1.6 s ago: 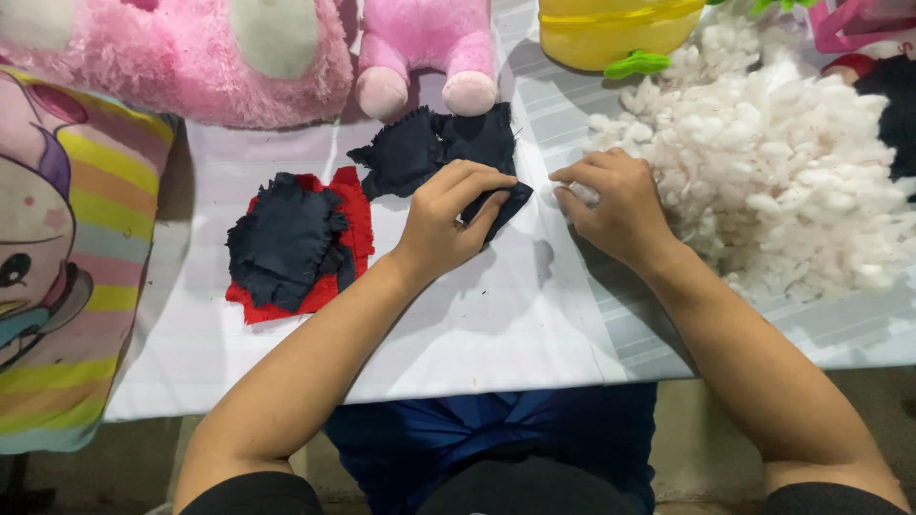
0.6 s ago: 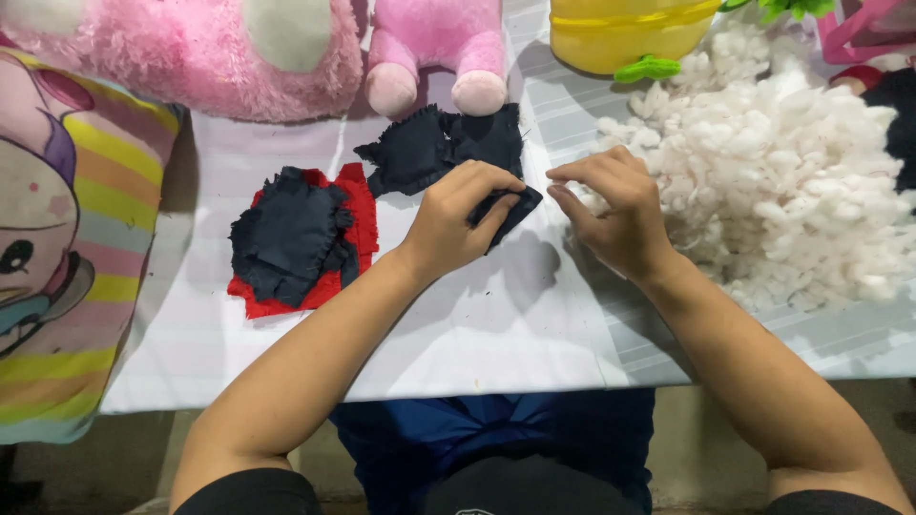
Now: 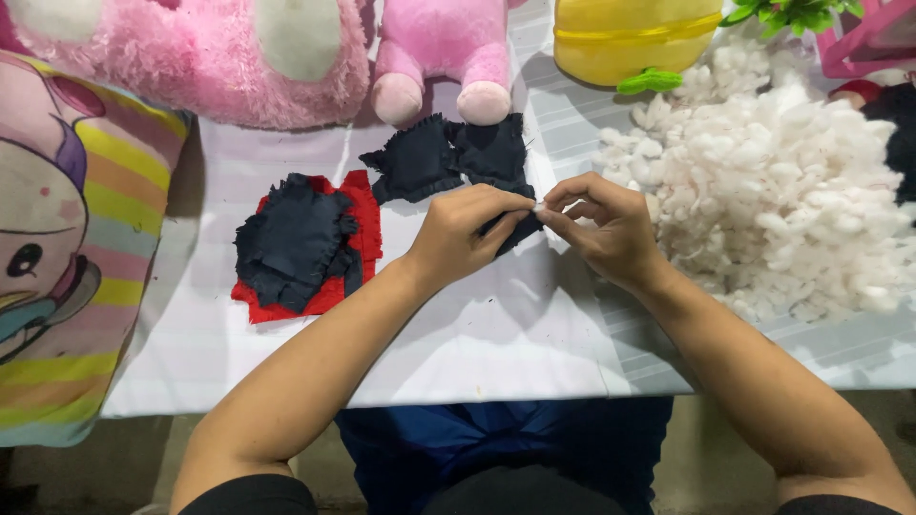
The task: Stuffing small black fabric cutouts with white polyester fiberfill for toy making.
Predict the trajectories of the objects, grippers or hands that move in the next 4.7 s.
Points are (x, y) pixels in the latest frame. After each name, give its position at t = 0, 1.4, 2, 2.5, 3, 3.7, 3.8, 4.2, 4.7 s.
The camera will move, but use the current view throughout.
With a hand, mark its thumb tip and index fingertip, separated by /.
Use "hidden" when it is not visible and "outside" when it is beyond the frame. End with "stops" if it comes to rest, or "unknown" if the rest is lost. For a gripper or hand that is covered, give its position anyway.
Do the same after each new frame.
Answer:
left hand: (525, 211)/(534, 206) (525, 209)/(537, 204) (512, 194)/(512, 194) (514, 194)/(513, 199) (513, 195)/(512, 200) (525, 208)/(530, 205) (527, 210)/(533, 207) (528, 211)/(537, 206) (523, 200)/(531, 198)
right hand: (543, 213)/(547, 201) (535, 231)/(537, 231) (569, 202)/(562, 184) (587, 206)/(572, 201) (577, 196)/(563, 191) (548, 202)/(546, 201) (545, 206)/(545, 207) (545, 213)/(536, 211) (566, 192)/(555, 189)

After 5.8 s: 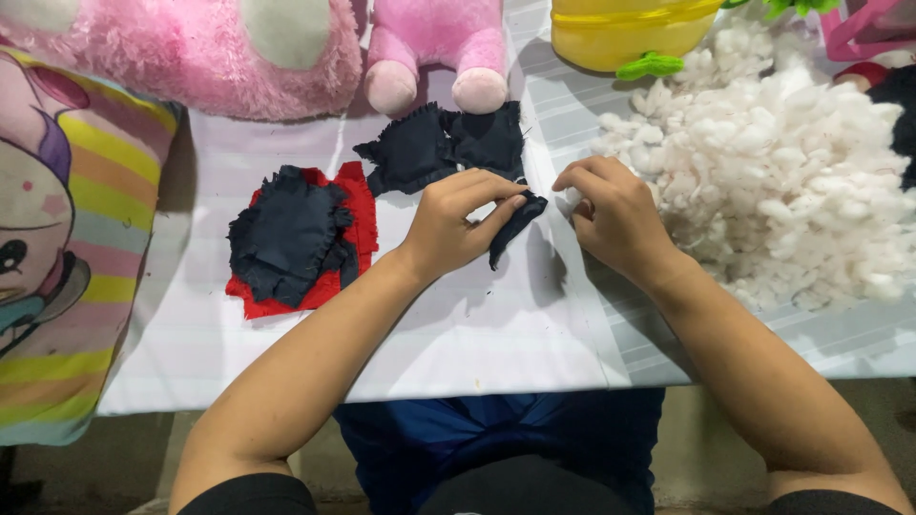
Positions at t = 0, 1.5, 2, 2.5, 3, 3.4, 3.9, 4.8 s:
small black fabric cutout: (517, 223) (521, 216) (540, 225) (530, 216) (523, 218) (527, 221) (531, 231) (530, 236)
left hand: (522, 196)/(530, 193) (525, 188)/(535, 186) (546, 200)/(553, 201) (531, 191)/(537, 191) (528, 185)/(536, 186) (535, 190)/(541, 191) (539, 198)/(545, 201) (540, 204)/(546, 205)
right hand: (583, 199)/(560, 188) (558, 191)/(554, 171) (561, 186)/(560, 175) (564, 179)/(560, 174) (555, 197)/(550, 193) (559, 192)/(557, 191) (573, 188)/(571, 187) (567, 186)/(567, 186)

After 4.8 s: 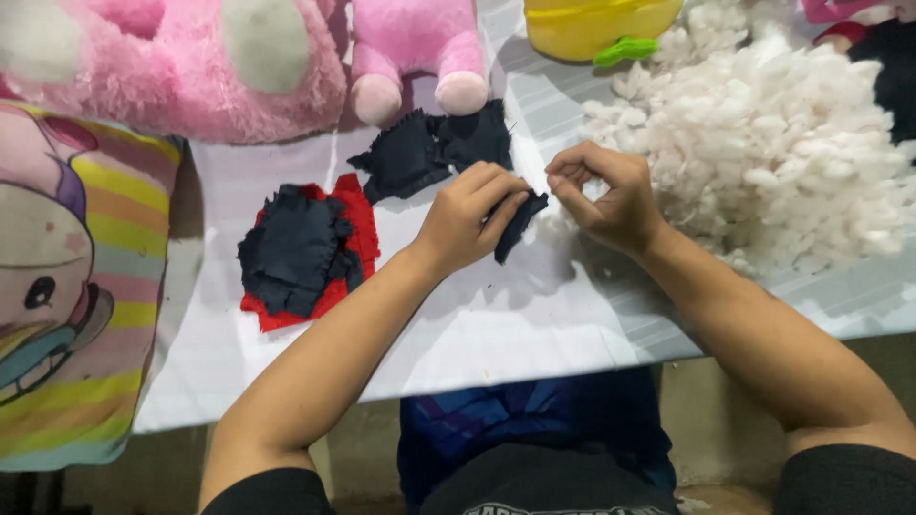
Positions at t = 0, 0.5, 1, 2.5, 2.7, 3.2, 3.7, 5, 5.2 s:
small black fabric cutout: (520, 223) (525, 192) (520, 200) (538, 164) (532, 174) (531, 193) (617, 112) (585, 129) (588, 127)
small white fiberfill tuft: (560, 222) (560, 222) (560, 222) (560, 222) (560, 222) (562, 231) (564, 240) (559, 178) (534, 185)
left hand: (526, 191)/(532, 192) (521, 174)/(530, 173) (520, 180)/(530, 182) (542, 184)/(535, 147) (533, 182)/(540, 163) (510, 181)/(527, 166) (566, 267)/(573, 225) (562, 179)/(549, 179) (535, 182)/(532, 186)
right hand: (552, 172)/(552, 172) (553, 178)/(552, 174) (551, 178)/(544, 176) (558, 159)/(561, 164) (545, 169)/(553, 175) (533, 198)/(540, 194) (636, 114)/(637, 127) (568, 150)/(609, 137) (577, 142)/(609, 137)

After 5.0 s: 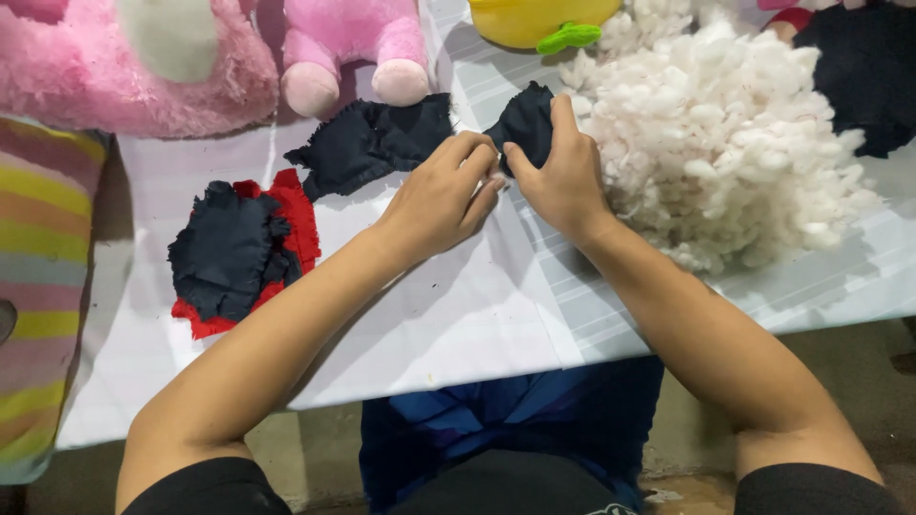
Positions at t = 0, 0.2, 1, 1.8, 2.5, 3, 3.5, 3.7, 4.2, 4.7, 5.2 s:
small black fabric cutout: (525, 124) (528, 122) (503, 157) (511, 146) (496, 152) (496, 178) (488, 193) stops
small white fiberfill tuft: (497, 176) (470, 183) (458, 182) (456, 178) (455, 173) (453, 170) (465, 191) (460, 190) (454, 180) stops
left hand: (497, 177)/(486, 177) (470, 181)/(467, 184) (462, 180)/(473, 170) (462, 180)/(465, 174) (464, 177)/(466, 175) (453, 171)/(463, 158) (462, 185)/(470, 181) (458, 182)/(466, 181) stops
right hand: (509, 146)/(549, 133) (518, 137)/(549, 132) (488, 169)/(521, 167) (515, 149)/(525, 153) (484, 160)/(495, 155) (477, 181)/(475, 162) (480, 190)/(469, 170) (487, 182)/(473, 176) (486, 188)/(475, 173) (483, 191)/(484, 173) (477, 197)/(472, 167)

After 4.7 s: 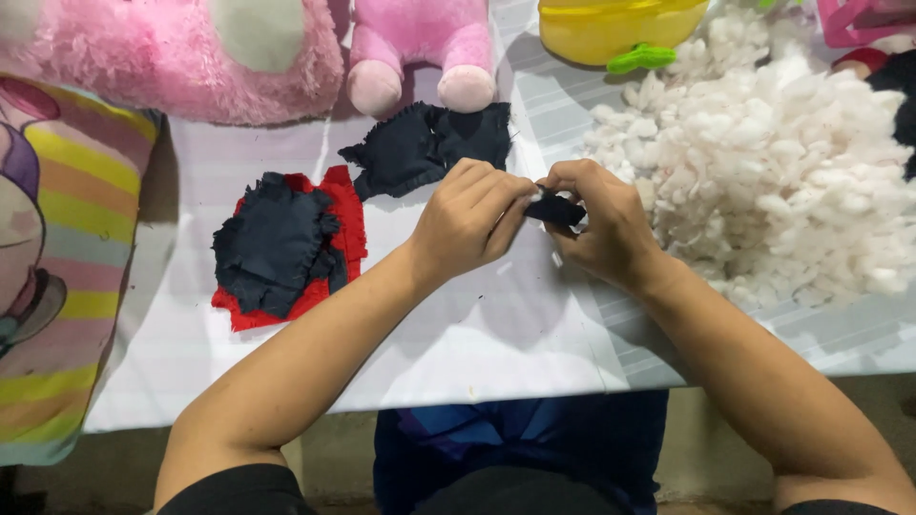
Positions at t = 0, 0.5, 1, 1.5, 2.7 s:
right hand: (542, 205)/(550, 188) (537, 211)/(537, 181) (529, 225)/(538, 204) (543, 193)/(533, 189) (543, 196)/(539, 182)

